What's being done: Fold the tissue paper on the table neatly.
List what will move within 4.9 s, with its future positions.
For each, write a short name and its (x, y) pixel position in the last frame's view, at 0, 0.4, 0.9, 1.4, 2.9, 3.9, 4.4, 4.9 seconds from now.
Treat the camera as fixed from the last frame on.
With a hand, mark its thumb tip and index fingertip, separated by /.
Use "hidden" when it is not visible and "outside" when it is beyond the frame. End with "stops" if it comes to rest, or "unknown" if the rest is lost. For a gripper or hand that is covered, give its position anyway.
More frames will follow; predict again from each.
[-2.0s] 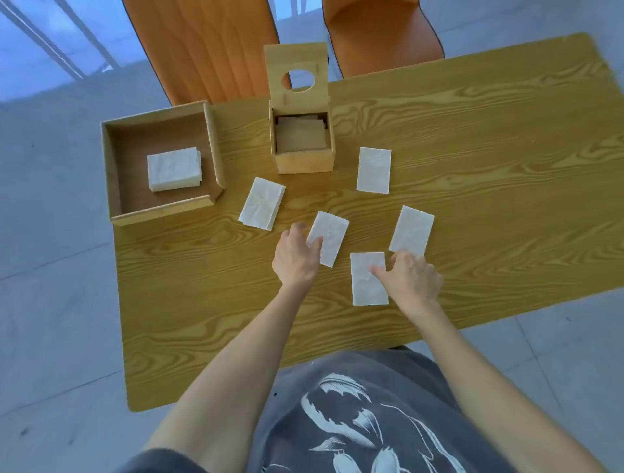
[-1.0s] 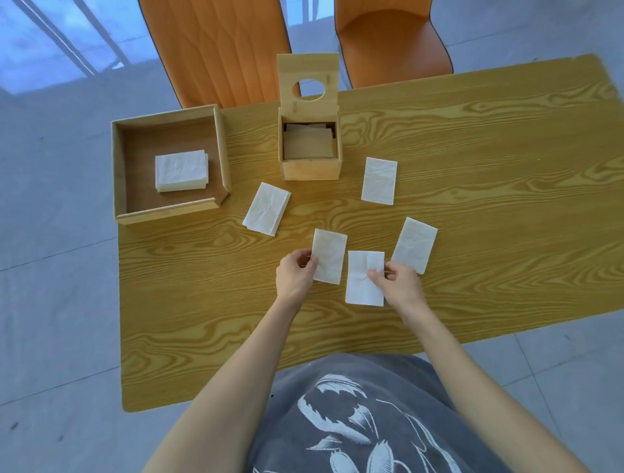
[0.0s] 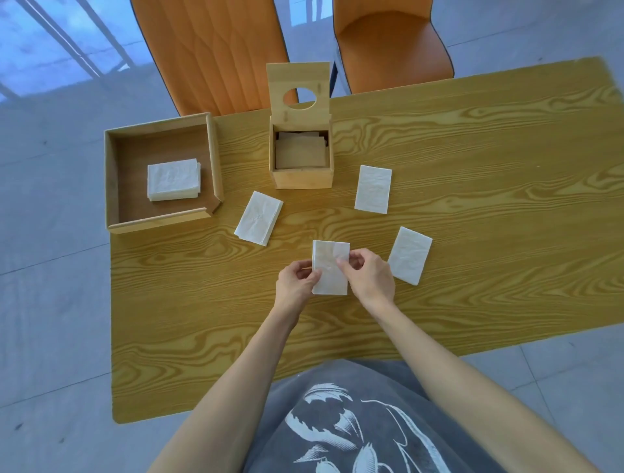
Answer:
white folded tissue: (330, 267) (338, 264) (346, 261) (345, 262) (336, 256) (332, 260) (333, 260) (291, 269)
white folded tissue: (409, 256) (408, 253) (405, 254) (396, 251) hidden hidden hidden hidden
white folded tissue: (373, 189) (373, 189) (373, 189) (373, 189) (374, 187) (354, 238) (333, 259) hidden
left hand: (319, 270)/(314, 264) (326, 265)/(322, 259) (335, 260)/(329, 256) (332, 261)/(328, 257) (326, 257)/(318, 255) (321, 255)/(317, 255) (323, 258)/(318, 258) (281, 272)/(277, 269)
right hand: (338, 257)/(347, 259) (404, 249)/(406, 256) (412, 252)/(428, 254) (405, 248)/(411, 247) (372, 195)/(394, 193) (363, 248)/(365, 249) (341, 268)/(345, 271) (308, 252)/(319, 252)

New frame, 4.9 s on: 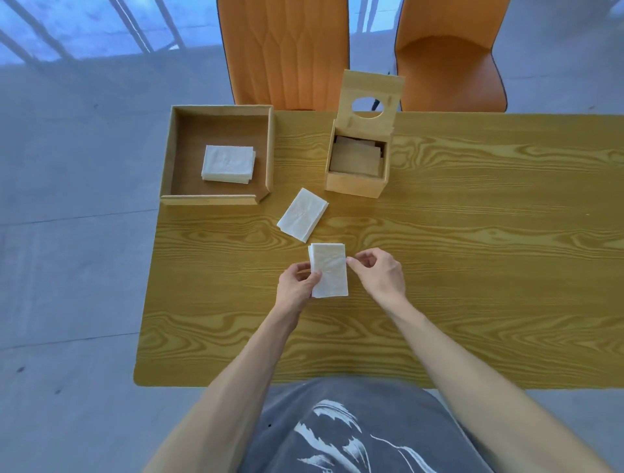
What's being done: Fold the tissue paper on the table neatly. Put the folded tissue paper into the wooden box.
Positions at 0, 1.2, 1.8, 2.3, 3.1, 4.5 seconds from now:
white folded tissue: (329, 270) (288, 274) (286, 274) (285, 275) (337, 249) (361, 186)
white folded tissue: (302, 215) (304, 214) (284, 268) hidden hidden hidden
left hand: (319, 271)/(313, 267) (273, 277)/(268, 273) (268, 273)/(269, 273) (279, 274)/(282, 276) (321, 260)/(321, 243) (338, 184)/(337, 169)
right hand: (349, 257)/(358, 258) (310, 226)/(317, 224) (294, 280)/(296, 274) (289, 283)/(298, 274) (349, 259)/(351, 250) (381, 193)/(385, 183)

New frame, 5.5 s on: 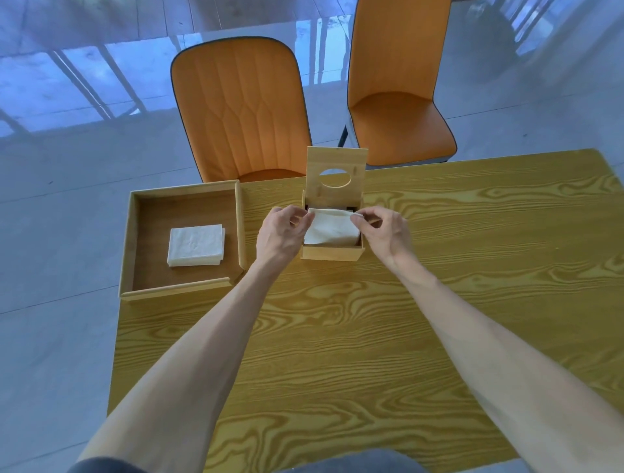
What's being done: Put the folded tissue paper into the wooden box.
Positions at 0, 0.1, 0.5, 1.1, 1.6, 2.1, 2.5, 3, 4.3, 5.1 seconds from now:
stack of white tissues: (196, 245) (196, 245) (196, 245) (196, 245) (196, 245) (192, 247) (188, 246) (188, 247) (264, 231) (335, 225)
left hand: (312, 209)/(307, 214) (311, 209)/(306, 212) (305, 209)/(297, 209) (187, 244)/(189, 244) (153, 248)/(143, 244) (169, 239)/(158, 237) (177, 252)/(172, 243) (172, 267)/(168, 239) (242, 232)/(240, 227) (315, 213)/(310, 213)
right hand: (353, 215)/(356, 217) (352, 214)/(355, 216) (354, 212)/(364, 208) (250, 228)/(258, 228) (215, 238)/(223, 241) (215, 238)/(221, 240) (198, 246)/(215, 226) (201, 252)/(203, 238) (280, 231)/(283, 221) (358, 215)/(360, 214)

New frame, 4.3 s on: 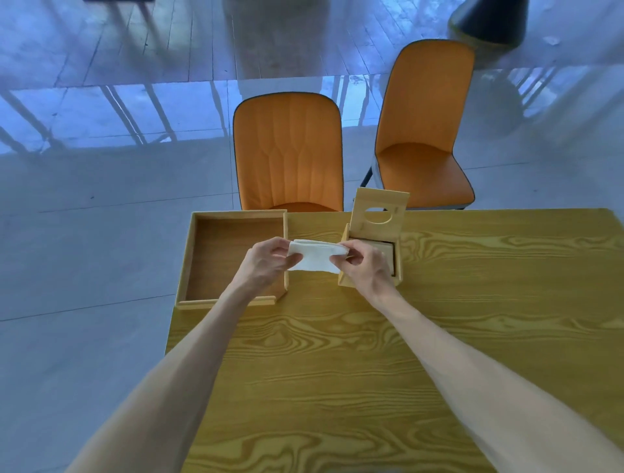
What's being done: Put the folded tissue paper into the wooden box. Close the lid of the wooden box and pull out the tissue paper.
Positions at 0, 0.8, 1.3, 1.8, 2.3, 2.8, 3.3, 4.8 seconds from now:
stack of white tissues: (318, 256) (386, 255) (384, 254) stops
wooden box lid with oval hole: (378, 214) (378, 214) (378, 214) (378, 214) (378, 214) (377, 213) (381, 227) (376, 250)
left hand: (301, 255)/(298, 251) (364, 244)/(357, 244) (359, 242)/(351, 242) (356, 245)/(343, 234) (355, 187)/(343, 221) (361, 189)/(343, 221) (362, 219)/(348, 222) (367, 260)/(346, 243)
right hand: (333, 257)/(335, 249) (400, 249)/(400, 248) (397, 244)/(398, 248) (391, 243)/(403, 238) (413, 187)/(403, 220) (396, 192)/(394, 217) (403, 223)/(399, 223) (382, 253)/(383, 241)

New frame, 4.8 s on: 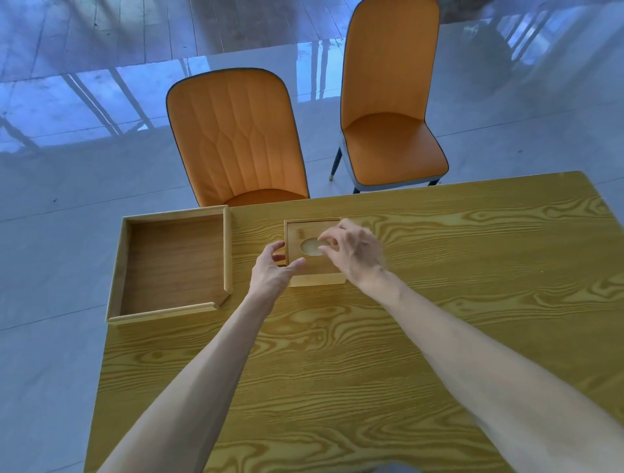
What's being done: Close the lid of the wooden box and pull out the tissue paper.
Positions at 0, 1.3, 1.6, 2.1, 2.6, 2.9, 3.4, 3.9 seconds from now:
right hand: (321, 248)/(322, 234) (321, 240)/(317, 242) (315, 243)/(318, 240) (314, 248)/(312, 241) (310, 239)/(312, 240) (315, 245)/(317, 244) (313, 247)/(318, 234) (317, 237)/(319, 236)

